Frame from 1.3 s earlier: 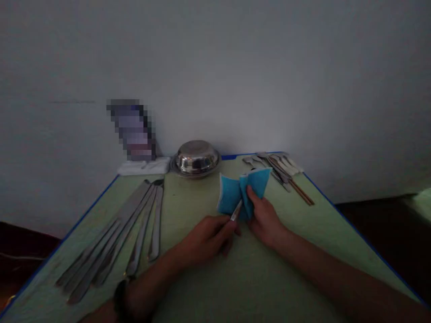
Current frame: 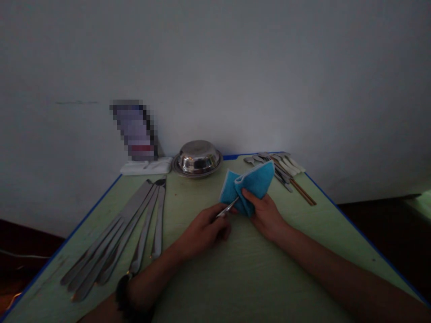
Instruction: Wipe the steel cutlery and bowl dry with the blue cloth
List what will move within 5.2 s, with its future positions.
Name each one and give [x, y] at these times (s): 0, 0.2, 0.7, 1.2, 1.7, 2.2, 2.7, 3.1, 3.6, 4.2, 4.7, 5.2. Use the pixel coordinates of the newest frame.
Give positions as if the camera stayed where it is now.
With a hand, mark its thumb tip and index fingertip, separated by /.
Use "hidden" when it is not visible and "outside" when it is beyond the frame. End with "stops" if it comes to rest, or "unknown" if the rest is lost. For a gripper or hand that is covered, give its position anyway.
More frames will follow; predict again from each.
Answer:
steel spoon: [229, 207] [231, 207] [231, 208] [232, 209] [233, 206] [230, 210] [230, 212] [231, 210] [235, 208] [230, 209] [237, 195] [232, 207]
left hand: [230, 223]/[238, 215] [232, 211]/[239, 217] [230, 213]/[236, 224] [233, 215]/[236, 227] [234, 216]/[236, 227] [232, 214]/[235, 229] [234, 219]/[229, 235] [233, 215]/[225, 237] [233, 216]/[225, 238] [224, 206]/[237, 219] [230, 208]/[236, 205] [232, 213]/[236, 212]
right hand: [243, 189]/[241, 186] [244, 188]/[241, 187] [243, 189]/[239, 189] [247, 188]/[242, 190] [250, 183]/[244, 191] [242, 189]/[242, 187] [251, 181]/[247, 195] [241, 192]/[242, 186] [251, 180]/[251, 195] [265, 173]/[249, 171] [265, 172]/[250, 173] [244, 189]/[243, 182]

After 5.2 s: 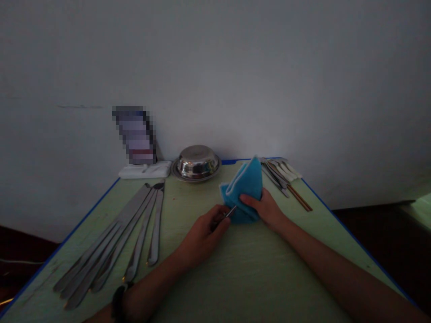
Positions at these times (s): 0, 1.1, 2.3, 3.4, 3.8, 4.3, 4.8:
blue cloth: [243, 190] [244, 197] [242, 196] [248, 203] [250, 206] [251, 200] [245, 198]
steel spoon: [230, 213] [228, 214] [226, 210] [233, 217] [234, 216] [231, 210] [228, 204]
left hand: [230, 219]/[234, 218] [227, 222]/[231, 214] [225, 214]/[228, 216] [228, 224]/[231, 225] [230, 221]/[231, 224] [228, 220]/[226, 213] [223, 212]/[223, 222]
right hand: [242, 195]/[241, 188] [239, 195]/[240, 194] [240, 195]/[239, 192] [241, 193]/[240, 203] [248, 184]/[245, 197] [250, 181]/[245, 190] [252, 182]/[240, 184]

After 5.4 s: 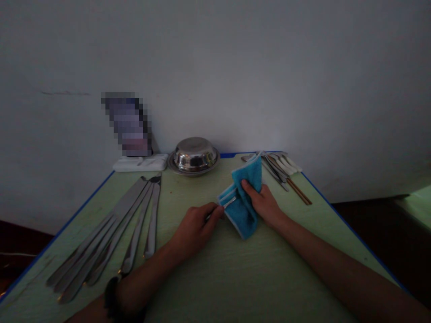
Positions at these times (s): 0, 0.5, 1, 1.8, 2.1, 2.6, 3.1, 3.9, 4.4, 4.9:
blue cloth: [243, 195] [242, 194] [243, 196] [227, 227] [227, 227] [227, 227] [227, 227] [227, 227] [219, 221] [212, 214]
steel spoon: [228, 204] [227, 204] [226, 202] [231, 192] [245, 182] [254, 168] [253, 169] [246, 162] [251, 169] [251, 169]
steel table knife: [102, 225] [102, 225] [102, 225] [102, 225] [102, 225] [102, 225] [102, 225] [102, 225] [102, 225] [104, 217]
left hand: [223, 209]/[223, 222] [223, 211]/[220, 223] [222, 204]/[222, 220] [219, 202]/[219, 218] [222, 206]/[227, 214] [224, 215]/[228, 219] [224, 215]/[228, 219] [223, 216]/[228, 218] [175, 194]/[175, 181] [124, 208]/[116, 210]
right hand: [243, 183]/[248, 197] [238, 189]/[239, 194] [249, 178]/[244, 191] [229, 200]/[220, 191] [249, 172]/[243, 180] [249, 166]/[251, 168] [252, 161]/[253, 164] [245, 165]/[248, 162] [219, 199]/[224, 188] [215, 191]/[221, 183]

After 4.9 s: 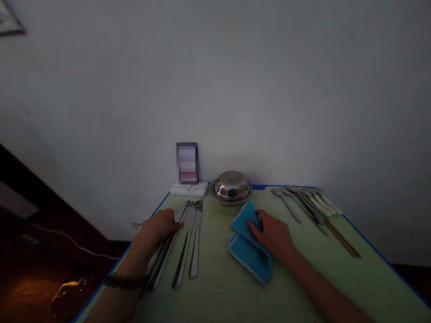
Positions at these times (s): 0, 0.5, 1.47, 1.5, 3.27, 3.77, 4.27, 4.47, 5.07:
blue cloth: [251, 244] [250, 242] [243, 235] [243, 235] [213, 162] [222, 125] [226, 121] [214, 125] [234, 121]
steel table knife: [164, 229] [169, 222] [227, 191] [227, 189] hidden hidden [227, 166] [222, 173] [221, 162]
left hand: [180, 224]/[174, 225] [176, 217]/[174, 225] [217, 192]/[215, 209] [215, 191]/[213, 207] unknown
right hand: [252, 221]/[256, 214] [252, 220]/[256, 214] [244, 174]/[244, 176] [247, 172]/[245, 174] [220, 169]/[223, 167] [244, 148]/[237, 137] [258, 134]/[250, 123] [245, 134]/[236, 131] [272, 128]/[249, 121]

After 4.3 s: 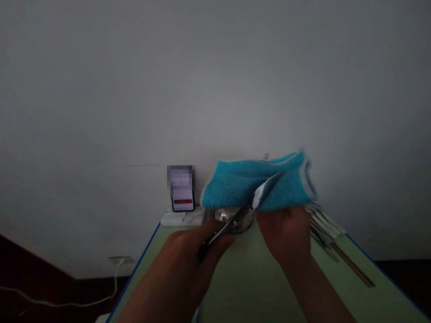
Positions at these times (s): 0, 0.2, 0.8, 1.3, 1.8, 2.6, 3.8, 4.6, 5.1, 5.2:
blue cloth: [257, 183] [241, 187] [266, 181] [252, 187] [284, 182] [278, 184] [282, 185] [340, 180] [301, 186] [282, 194]
steel table knife: [242, 213] [236, 220] [233, 203] [240, 221] [250, 226] [248, 224] [245, 224] [272, 211] [250, 216] [241, 224]
left hand: [232, 233]/[235, 230] [233, 231]/[239, 231] [227, 219]/[228, 225] [240, 229]/[241, 231] [244, 240]/[249, 240] [233, 246]/[233, 248] [237, 244]/[229, 251] [240, 243]/[253, 215] [241, 236]/[235, 224] [246, 237]/[238, 231]
right hand: [280, 180]/[269, 164] [264, 177]/[251, 171] [295, 171]/[267, 162] [251, 184]/[243, 180] [269, 182]/[268, 183] [277, 177]/[273, 186] [282, 180]/[273, 174] [330, 180]/[310, 167] [291, 188]/[279, 179] [274, 197]/[260, 190]

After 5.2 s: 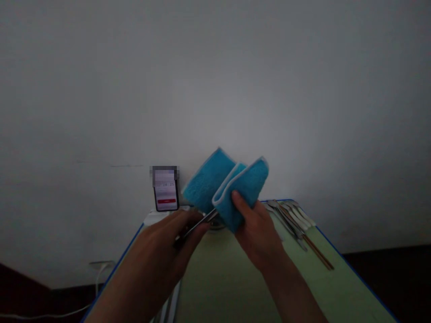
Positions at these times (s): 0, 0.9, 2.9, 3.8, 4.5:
blue cloth: [226, 188] [252, 181] [249, 188] [244, 177] [262, 201]
steel table knife: [207, 217] [223, 216] [226, 235] [220, 213] [226, 229]
left hand: [208, 227]/[205, 224] [215, 234]/[217, 236] [218, 252]/[205, 270] [216, 224]/[213, 231] [219, 244]/[212, 257]
right hand: [235, 193]/[227, 188] [261, 180]/[253, 179] [251, 187]/[249, 188] [259, 180]/[255, 176] [259, 192]/[259, 193]

